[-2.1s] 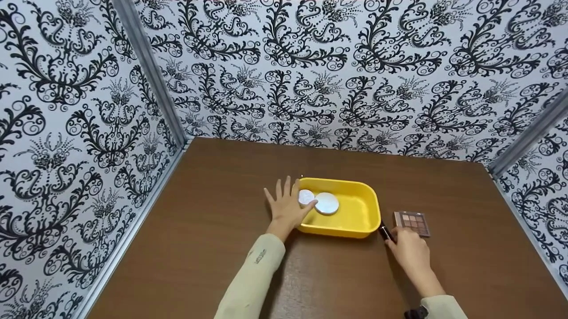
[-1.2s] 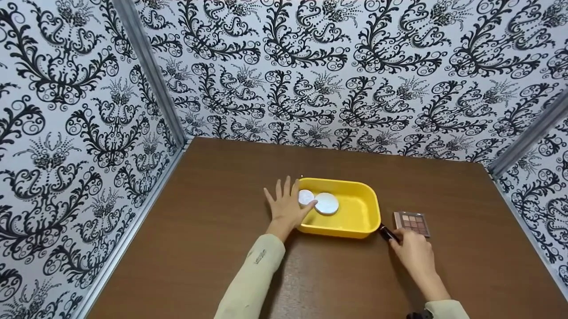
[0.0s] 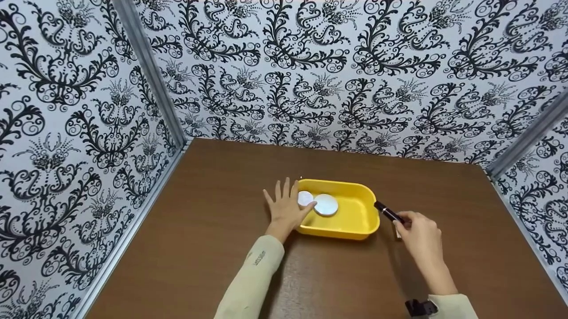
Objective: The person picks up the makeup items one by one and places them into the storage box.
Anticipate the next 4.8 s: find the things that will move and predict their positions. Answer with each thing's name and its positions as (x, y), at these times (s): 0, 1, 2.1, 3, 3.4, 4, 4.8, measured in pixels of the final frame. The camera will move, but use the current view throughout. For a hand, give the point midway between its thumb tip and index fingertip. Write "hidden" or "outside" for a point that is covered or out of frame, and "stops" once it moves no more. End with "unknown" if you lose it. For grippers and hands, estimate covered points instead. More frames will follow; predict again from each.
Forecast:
black lipstick tube: (389, 214) (344, 221) (321, 222) (321, 223) (320, 223) hidden hidden
right hand: (398, 221) (355, 223) (333, 225) (334, 226) (333, 226) (342, 219) (374, 213)

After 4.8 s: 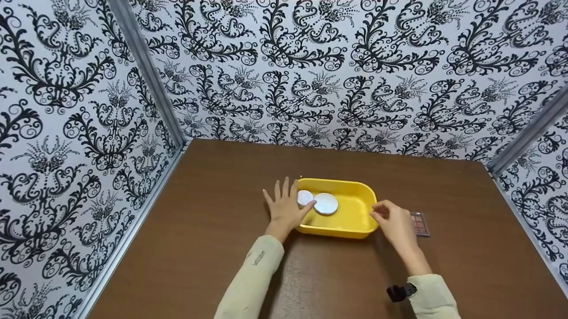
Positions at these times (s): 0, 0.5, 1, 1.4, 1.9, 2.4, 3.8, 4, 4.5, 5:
rose-gold lipstick tube: hidden hidden (397, 223) (396, 224) (393, 224) (390, 227) (368, 204) (357, 207) (336, 212) (330, 219)
right hand: (374, 212) (391, 218) (398, 229) (401, 232) (400, 231) (398, 230) (381, 213) (368, 212) (346, 216) (338, 219)

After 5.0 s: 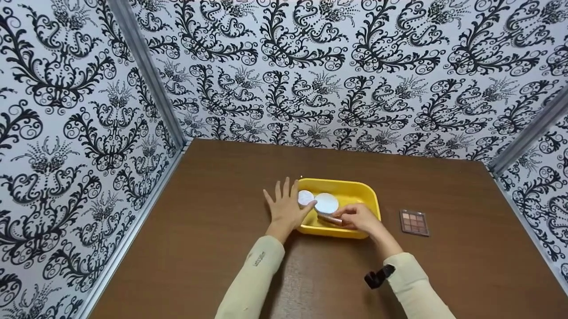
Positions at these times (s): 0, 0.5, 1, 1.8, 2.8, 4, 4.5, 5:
right hand: (339, 219) (336, 224) (336, 225) (333, 223) (360, 203) (416, 215) (420, 222) (420, 224)

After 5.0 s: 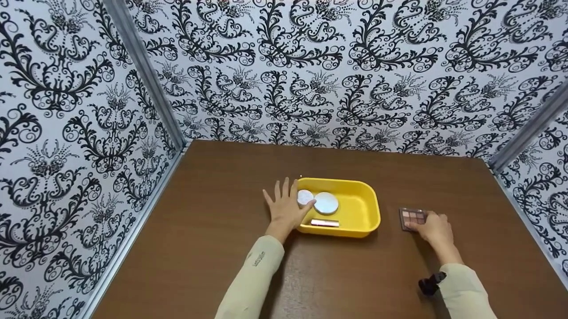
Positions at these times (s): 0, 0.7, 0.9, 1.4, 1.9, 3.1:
square eyeshadow palette: (414, 220) (409, 217) (409, 218) (407, 209) (398, 201) (352, 208)
right hand: (420, 222) (419, 216) (421, 216) (423, 210) (415, 201) (355, 206)

